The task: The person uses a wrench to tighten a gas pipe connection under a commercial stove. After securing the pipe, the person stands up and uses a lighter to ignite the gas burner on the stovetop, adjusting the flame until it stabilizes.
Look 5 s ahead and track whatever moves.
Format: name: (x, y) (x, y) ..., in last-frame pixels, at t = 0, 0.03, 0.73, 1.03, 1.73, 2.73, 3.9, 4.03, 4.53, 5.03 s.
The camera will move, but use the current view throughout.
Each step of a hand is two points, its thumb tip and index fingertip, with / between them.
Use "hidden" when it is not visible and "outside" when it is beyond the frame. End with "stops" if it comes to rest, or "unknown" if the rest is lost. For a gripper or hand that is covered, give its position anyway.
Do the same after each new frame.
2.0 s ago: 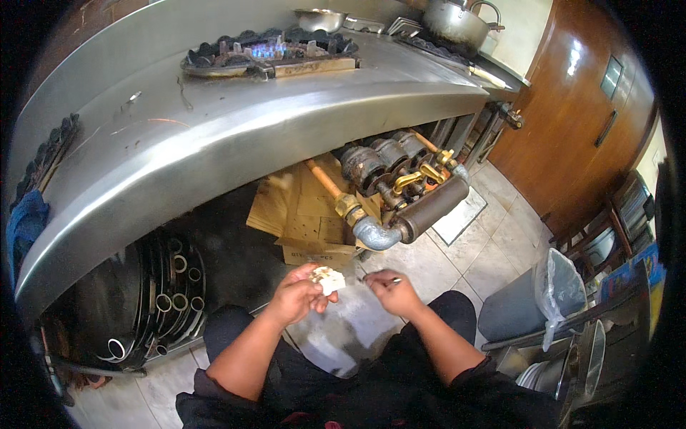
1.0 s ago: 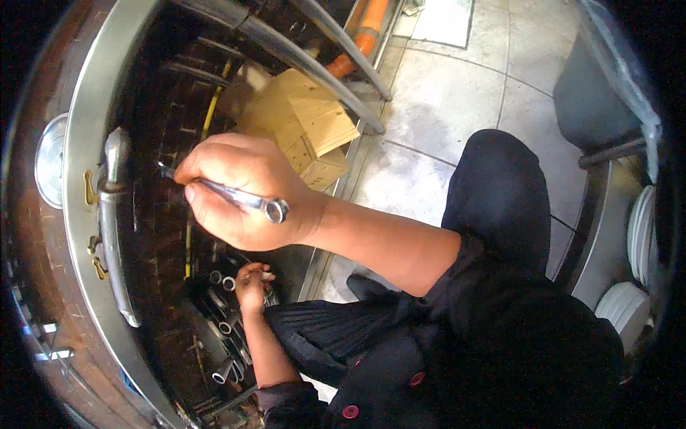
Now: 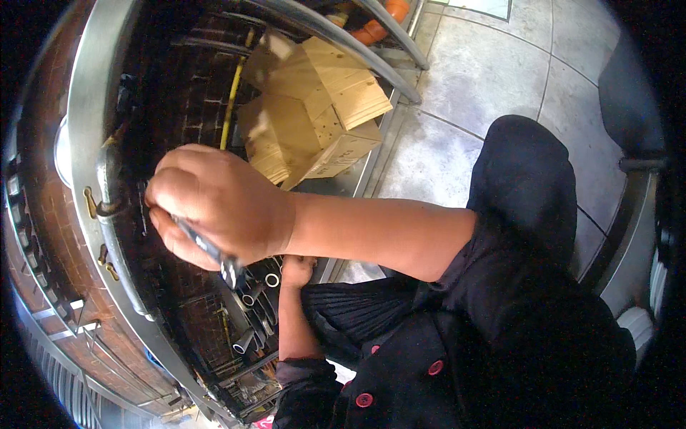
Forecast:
silver combination wrench: (198, 239) (200, 227) (208, 197) (207, 226) (179, 102) (167, 104) (182, 234) (177, 110) (185, 126) (178, 183)
right hand: (162, 214)/(163, 205) (160, 210)/(163, 202) (164, 200)/(171, 194) (165, 213)/(174, 206) (150, 137)/(153, 160) (144, 140)/(150, 160) (152, 214)/(158, 202) (144, 154)/(150, 160) (160, 166)/(170, 169) (144, 189)/(153, 182)

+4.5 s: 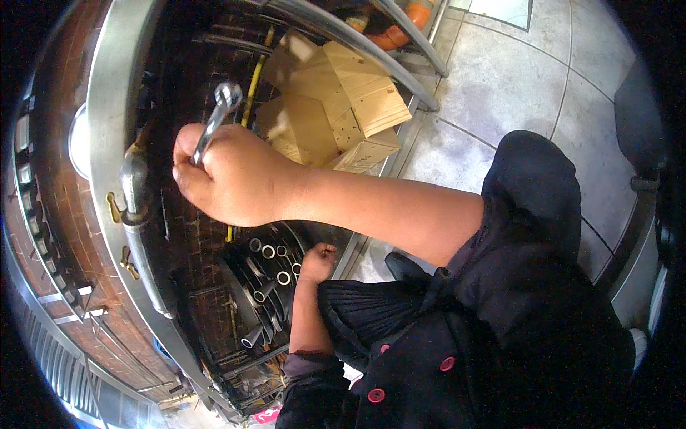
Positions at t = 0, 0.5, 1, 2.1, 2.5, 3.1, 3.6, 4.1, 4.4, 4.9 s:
silver combination wrench: (208, 133) (202, 192) (220, 248) (220, 111) (204, 153) (186, 96) (261, 154) (239, 179) (225, 196) (202, 227)
crumpled white tissue: hidden hidden hidden hidden hidden hidden (329, 250) (303, 247) (280, 244) (222, 237)
left hand: (332, 253)/(333, 251) (332, 253)/(333, 251) (333, 254)/(334, 252) (334, 252)/(333, 250) (332, 255)/(332, 253) (334, 253)/(334, 252) (327, 232)/(332, 239) (297, 169)/(300, 159) (312, 165)/(304, 149) (195, 225)/(196, 207)
right hand: (183, 173)/(193, 174) (167, 196)/(177, 190) (182, 217)/(184, 208) (182, 160)/(201, 165) (163, 187)/(192, 189) (159, 136)/(165, 160) (272, 162)/(291, 160) (309, 170)/(313, 160) (323, 161)/(325, 148) (456, 82)/(463, 83)

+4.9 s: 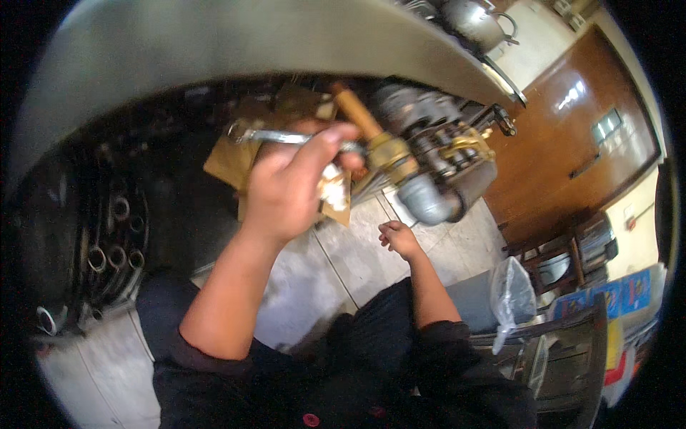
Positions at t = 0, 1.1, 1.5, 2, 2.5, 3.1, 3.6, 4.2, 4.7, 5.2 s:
silver combination wrench: (289, 138) (337, 120) (320, 125) (389, 262) (269, 146) (271, 107) (324, 199) (276, 198) hidden hidden
crumpled white tissue: (333, 188) (320, 160) (329, 184) (324, 192) (319, 199) (322, 168) (322, 186) (321, 210) hidden hidden
left hand: (324, 140)/(347, 136) (305, 102)/(331, 111) (309, 122)/(335, 126) (384, 202)/(379, 183) (313, 149)/(334, 155) (311, 119)/(342, 120) (348, 177)/(358, 173) (305, 177)/(319, 167) (260, 204)/(259, 209) (398, 392)/(347, 404)
right hand: (383, 229)/(380, 232) (376, 245)/(377, 247) (375, 245)/(376, 247) (373, 246)/(372, 248) (372, 247)/(373, 249) (376, 248)/(375, 249) (373, 248)/(372, 249) (372, 250)/(370, 250) (355, 273)/(349, 270) (424, 303)/(421, 301)

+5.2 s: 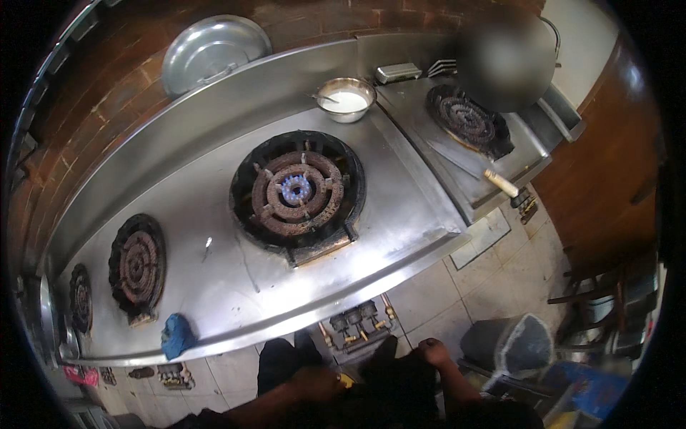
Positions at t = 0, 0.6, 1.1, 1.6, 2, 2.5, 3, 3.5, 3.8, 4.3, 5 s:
silver combination wrench: hidden (241, 309) (223, 314) (216, 316) stops
thin metal wire: (247, 266) (247, 266) (247, 258) (265, 221) (283, 185) (310, 138) (307, 143) (305, 143) (305, 145) stops
left hand: (341, 387)/(330, 386) (233, 315)/(232, 317) (220, 326)/(215, 322) (187, 349)/(185, 345) (212, 330)/(210, 328) (247, 406)/(245, 409) (269, 426)/(265, 428) (269, 424)/(269, 427) stops
right hand: (420, 347)/(421, 345) (445, 367)/(448, 362) (259, 288)/(268, 279) (299, 252)/(298, 252) (363, 138)/(366, 142) (320, 126)/(322, 125) (316, 131)/(317, 130) (316, 132)/(317, 131) (315, 135)/(316, 132) (313, 133)/(314, 132) (312, 136)/(312, 136)

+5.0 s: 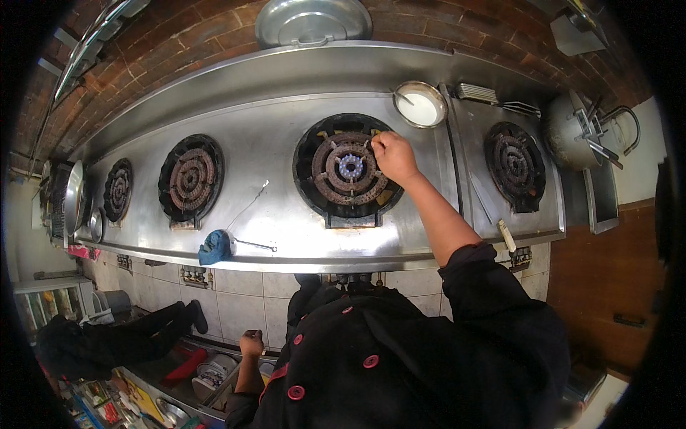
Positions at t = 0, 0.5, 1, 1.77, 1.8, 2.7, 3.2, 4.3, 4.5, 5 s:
thin metal wire: (366, 149) (368, 143) (370, 137) (435, 214) (435, 218) (475, 214) (483, 201) (481, 210) (482, 211) (487, 217)
left hand: (259, 332)/(257, 334) (258, 330)/(257, 333) (259, 336)/(258, 339) (278, 311)/(274, 308) (283, 306)/(280, 306) (342, 294)/(340, 295) (338, 289)/(330, 294) (362, 285)/(355, 292) (369, 288)/(359, 291) (345, 312)/(339, 316)
right hand: (377, 144)/(377, 142) (363, 135)/(365, 135) (382, 120)/(385, 123) (463, 212)/(461, 214) (464, 216)/(462, 218) (498, 209)/(495, 210) (507, 193)/(504, 194) (507, 199)/(504, 201) (507, 200)/(504, 202) (511, 209)/(508, 210)

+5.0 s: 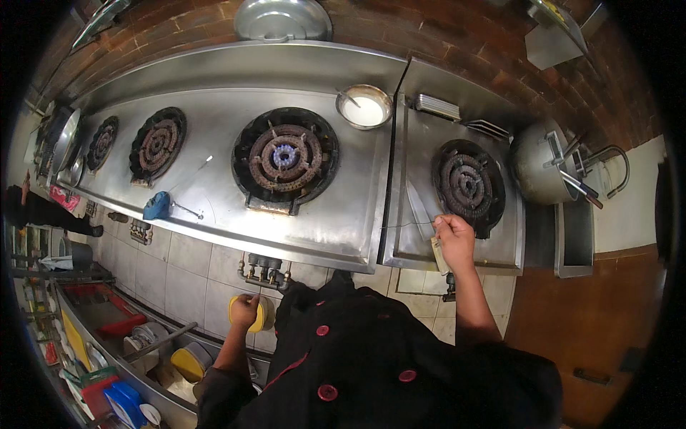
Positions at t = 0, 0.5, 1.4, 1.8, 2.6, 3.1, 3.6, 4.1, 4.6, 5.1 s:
thin metal wire: (407, 224) (402, 219) (402, 216) (395, 216) (374, 193) (349, 215) (327, 251) (347, 241) (372, 239) (361, 243)
left hand: (258, 298)/(253, 301) (252, 326)/(251, 331) (255, 319)/(255, 323) (262, 321)/(261, 326) (249, 318)/(250, 323) (232, 307)/(232, 313) (235, 331)/(235, 335) (234, 329)/(234, 333) (234, 317)/(231, 322) (248, 267)/(241, 269)
right hand: (438, 220)/(435, 222) (434, 215)/(431, 218) (437, 212)/(433, 215) (434, 210)/(430, 214) (419, 186)/(414, 190) (391, 210)/(387, 211) (367, 249)/(364, 250) (391, 240)/(386, 239) (415, 242)/(409, 242) (409, 249)/(404, 249)

